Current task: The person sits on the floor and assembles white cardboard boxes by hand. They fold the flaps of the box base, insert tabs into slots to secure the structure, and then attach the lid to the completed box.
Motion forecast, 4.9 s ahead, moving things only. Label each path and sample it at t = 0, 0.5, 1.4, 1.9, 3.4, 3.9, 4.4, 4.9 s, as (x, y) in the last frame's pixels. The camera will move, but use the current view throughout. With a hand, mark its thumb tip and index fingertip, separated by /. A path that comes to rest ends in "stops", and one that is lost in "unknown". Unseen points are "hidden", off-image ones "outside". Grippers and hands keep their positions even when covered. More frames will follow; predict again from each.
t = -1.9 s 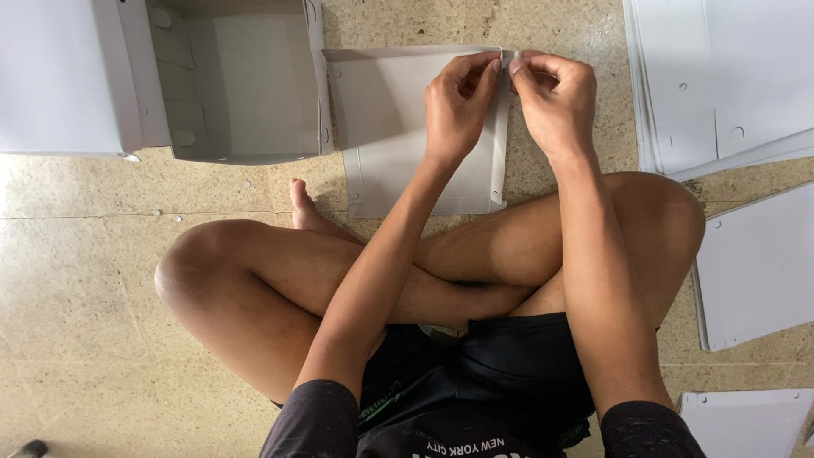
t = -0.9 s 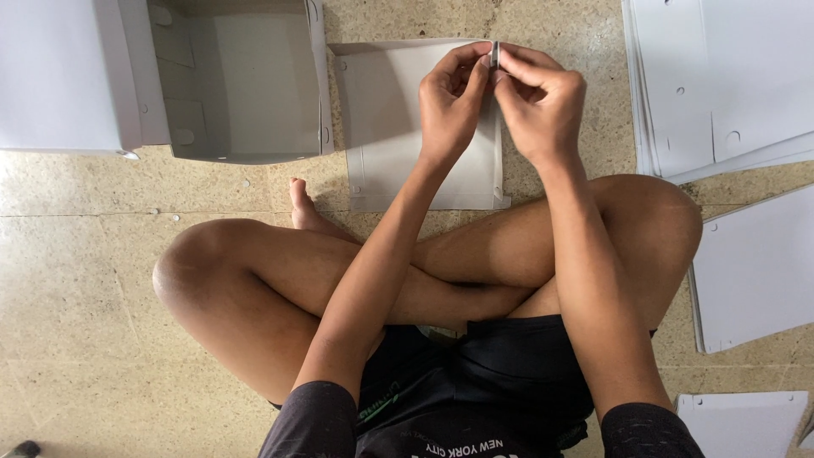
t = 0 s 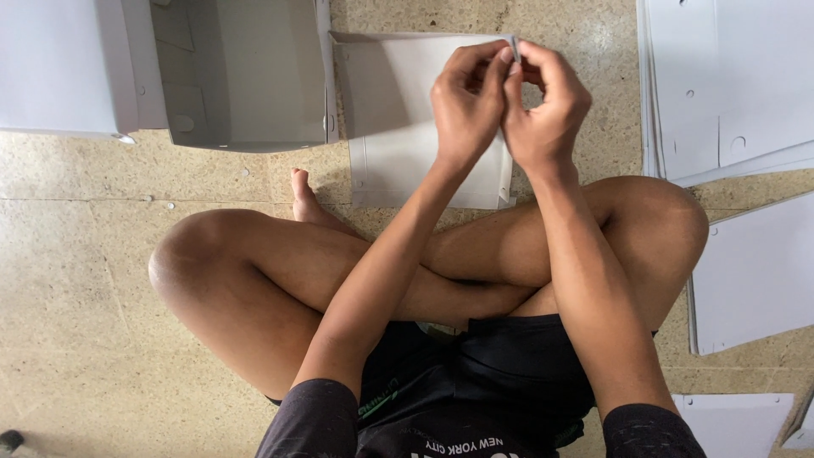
shallow white cardboard box lid: (426, 121) (435, 106) (448, 42) (449, 37) (443, 25) (440, 25) (459, 55) (447, 57)
left hand: (506, 55)/(511, 46) (516, 95)/(535, 41) (476, 156)/(470, 155) (473, 145)/(469, 145) (490, 113)/(499, 97) (485, 107)/(498, 98) (528, 132)/(530, 127) (525, 130)/(525, 124)
right hand: (520, 65)/(518, 45) (539, 45)/(533, 39) (496, 123)/(508, 104) (507, 114)/(525, 81) (502, 108)/(514, 90) (498, 111)/(513, 89) (534, 128)/(566, 92) (530, 130)/(563, 92)

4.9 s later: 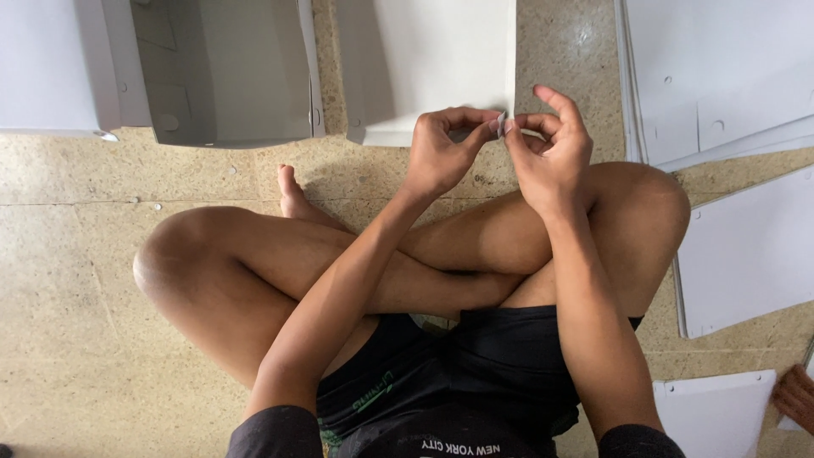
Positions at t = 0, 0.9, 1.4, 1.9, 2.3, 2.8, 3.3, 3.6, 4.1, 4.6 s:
shallow white cardboard box lid: (426, 53) (415, 57) (416, 57) (427, 56) (466, 21) (472, 34) (454, 73) (453, 74) (429, 93) (427, 95)
left hand: (504, 123)/(504, 118) (498, 124)/(496, 113) (477, 150)/(482, 137) (466, 153)/(476, 153) (409, 135)/(407, 104) (425, 120)/(396, 109) (410, 113)/(367, 83) (427, 111)/(371, 62) (460, 150)/(453, 94) (441, 156)/(459, 88)
right hand: (511, 124)/(541, 86) (499, 136)/(506, 102) (480, 132)/(485, 132) (489, 137)/(499, 139) (530, 108)/(566, 86) (518, 107)/(517, 147) (497, 123)/(510, 110) (499, 140)/(543, 88) (512, 116)/(531, 90) (520, 127)/(529, 111)

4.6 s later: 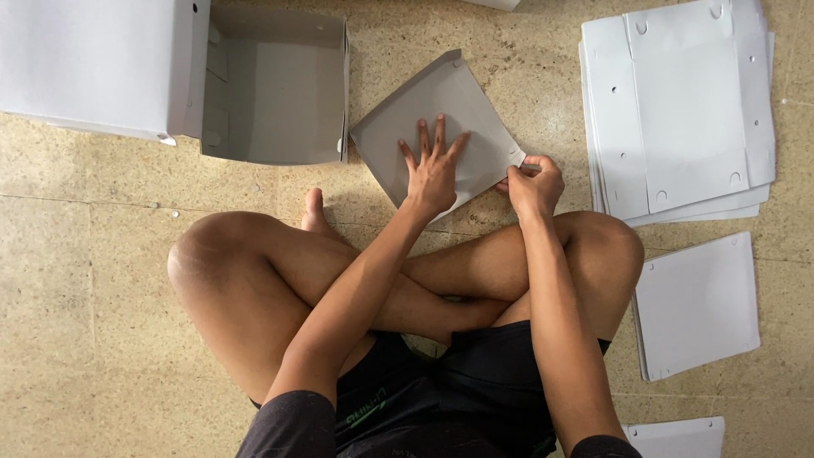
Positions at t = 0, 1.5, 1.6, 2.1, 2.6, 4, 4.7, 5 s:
shallow white cardboard box lid: (438, 139) (430, 138) (432, 135) (429, 128) (432, 118) (436, 99) stops
left hand: (445, 189)/(465, 135) (492, 197)/(502, 167) (489, 193)/(505, 155) (485, 189)/(492, 172) (487, 183)/(477, 171) (483, 161)/(489, 153) stops
right hand: (512, 172)/(520, 160) (502, 179)/(503, 175) (503, 180)/(500, 171) (500, 173)/(502, 167) (500, 176)/(491, 179) (491, 161)/(487, 166) stops

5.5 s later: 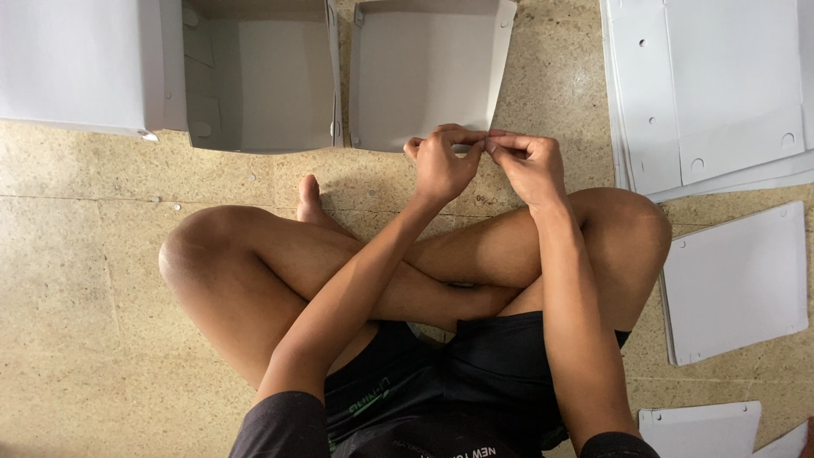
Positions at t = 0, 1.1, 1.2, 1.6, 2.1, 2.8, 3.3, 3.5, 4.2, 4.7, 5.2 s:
shallow white cardboard box lid: (429, 74) (434, 90) (437, 121) (432, 153) (413, 164) (413, 159) (419, 155) (419, 156) (416, 157) (414, 156) (426, 154)
left hand: (480, 145)/(485, 138) (477, 171)/(484, 174) (484, 182)/(484, 190) (523, 66)/(506, 55) (477, 97)/(469, 79) (471, 102)/(472, 95) (474, 102)/(472, 96) (475, 102)/(473, 94) (470, 99)/(473, 89) (474, 102)/(469, 92) (464, 95)/(473, 87)
right hand: (490, 149)/(485, 138) (489, 155)/(494, 152) (493, 145)/(501, 143) (510, 132)/(508, 119) (492, 131)/(485, 119) (484, 95)/(481, 97) (486, 95)/(479, 99) (484, 95)/(480, 98) (483, 98)/(481, 97) (481, 100)/(476, 94) (488, 86)/(487, 82)

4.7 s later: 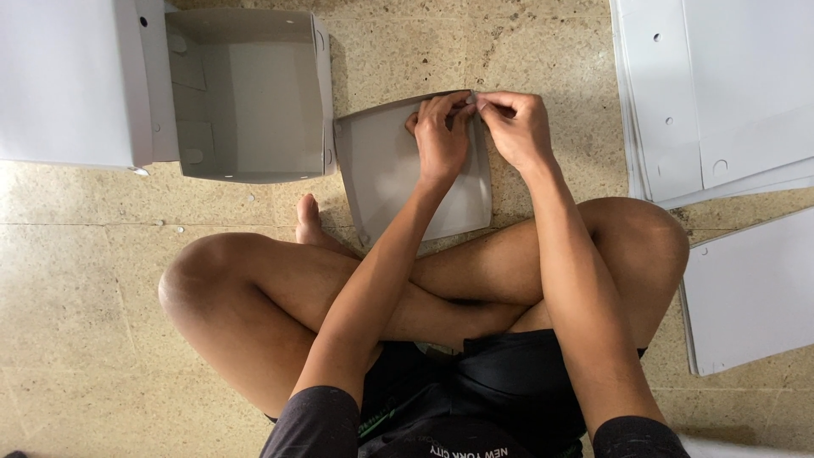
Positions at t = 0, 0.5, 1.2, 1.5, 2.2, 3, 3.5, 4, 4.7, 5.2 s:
shallow white cardboard box lid: (412, 167) (424, 164) (426, 148) (425, 147) (435, 143) (437, 132) (457, 126) (451, 133) (491, 129) (611, 78)
deep white cardboard box base: (251, 97) (251, 97) (251, 97) (251, 97) (251, 97) (251, 97) (251, 97) (251, 97) (294, 75) (397, 118)
left hand: (473, 107)/(468, 97) (462, 100)/(472, 92) (365, 104)/(356, 82) (372, 108)/(357, 77) (385, 202)/(366, 162) (390, 90)/(370, 64) (385, 88)/(389, 49) (375, 66)/(402, 50) (374, 168)/(366, 136) (403, 157)/(313, 115)
right hand: (480, 105)/(474, 99) (486, 90)/(485, 86) (505, 91)/(505, 72) (490, 94)/(499, 72) (464, 224)/(504, 164) (520, 84)/(532, 50) (533, 78)/(534, 51) (516, 84)/(521, 71) (588, 105)/(586, 87) (686, 118)/(715, 100)

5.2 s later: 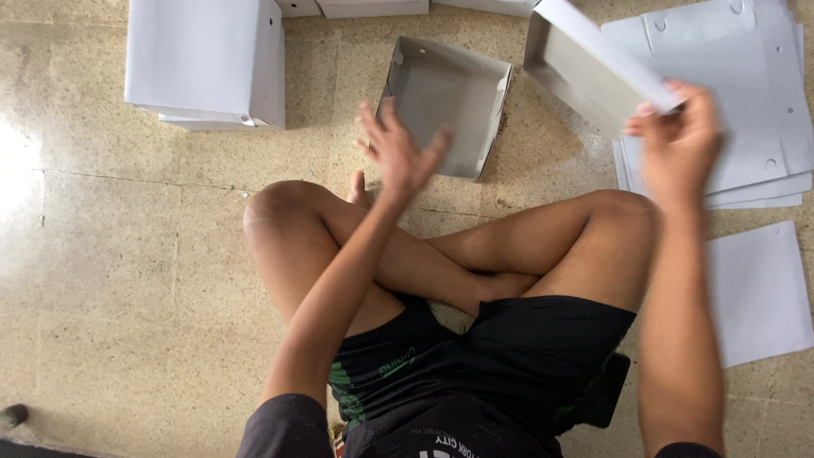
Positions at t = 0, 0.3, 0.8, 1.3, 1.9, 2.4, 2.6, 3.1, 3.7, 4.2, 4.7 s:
shallow white cardboard box lid: (595, 66) (537, 63) (555, 80) (536, 89) (536, 89) (546, 93) (545, 92) (561, 31) (485, 36) (471, 81) (483, 90)
deep white cardboard box base: (444, 108) (441, 110) (433, 122) (428, 122) (426, 125) (430, 122) (429, 119) (435, 116) (476, 105) (473, 126) (475, 128)
left hand: (449, 129)/(387, 96) (387, 112)/(360, 96) (383, 146)/(370, 121) (390, 116)/(378, 110) (398, 119)/(383, 111) (405, 143)/(369, 121) (409, 140)/(369, 107) (438, 190)/(371, 116) (451, 173)/(415, 105) (442, 168)/(399, 105) (432, 160)/(419, 100)
right hand: (645, 101)/(662, 89) (573, 115)/(587, 101) (621, 109)/(615, 120) (476, 126)/(479, 114) (446, 131)/(462, 122) (589, 133)/(614, 127) (597, 140)/(602, 138) (621, 58)/(626, 35) (546, 59)/(546, 33) (528, 138)/(529, 119) (506, 168)/(516, 126)

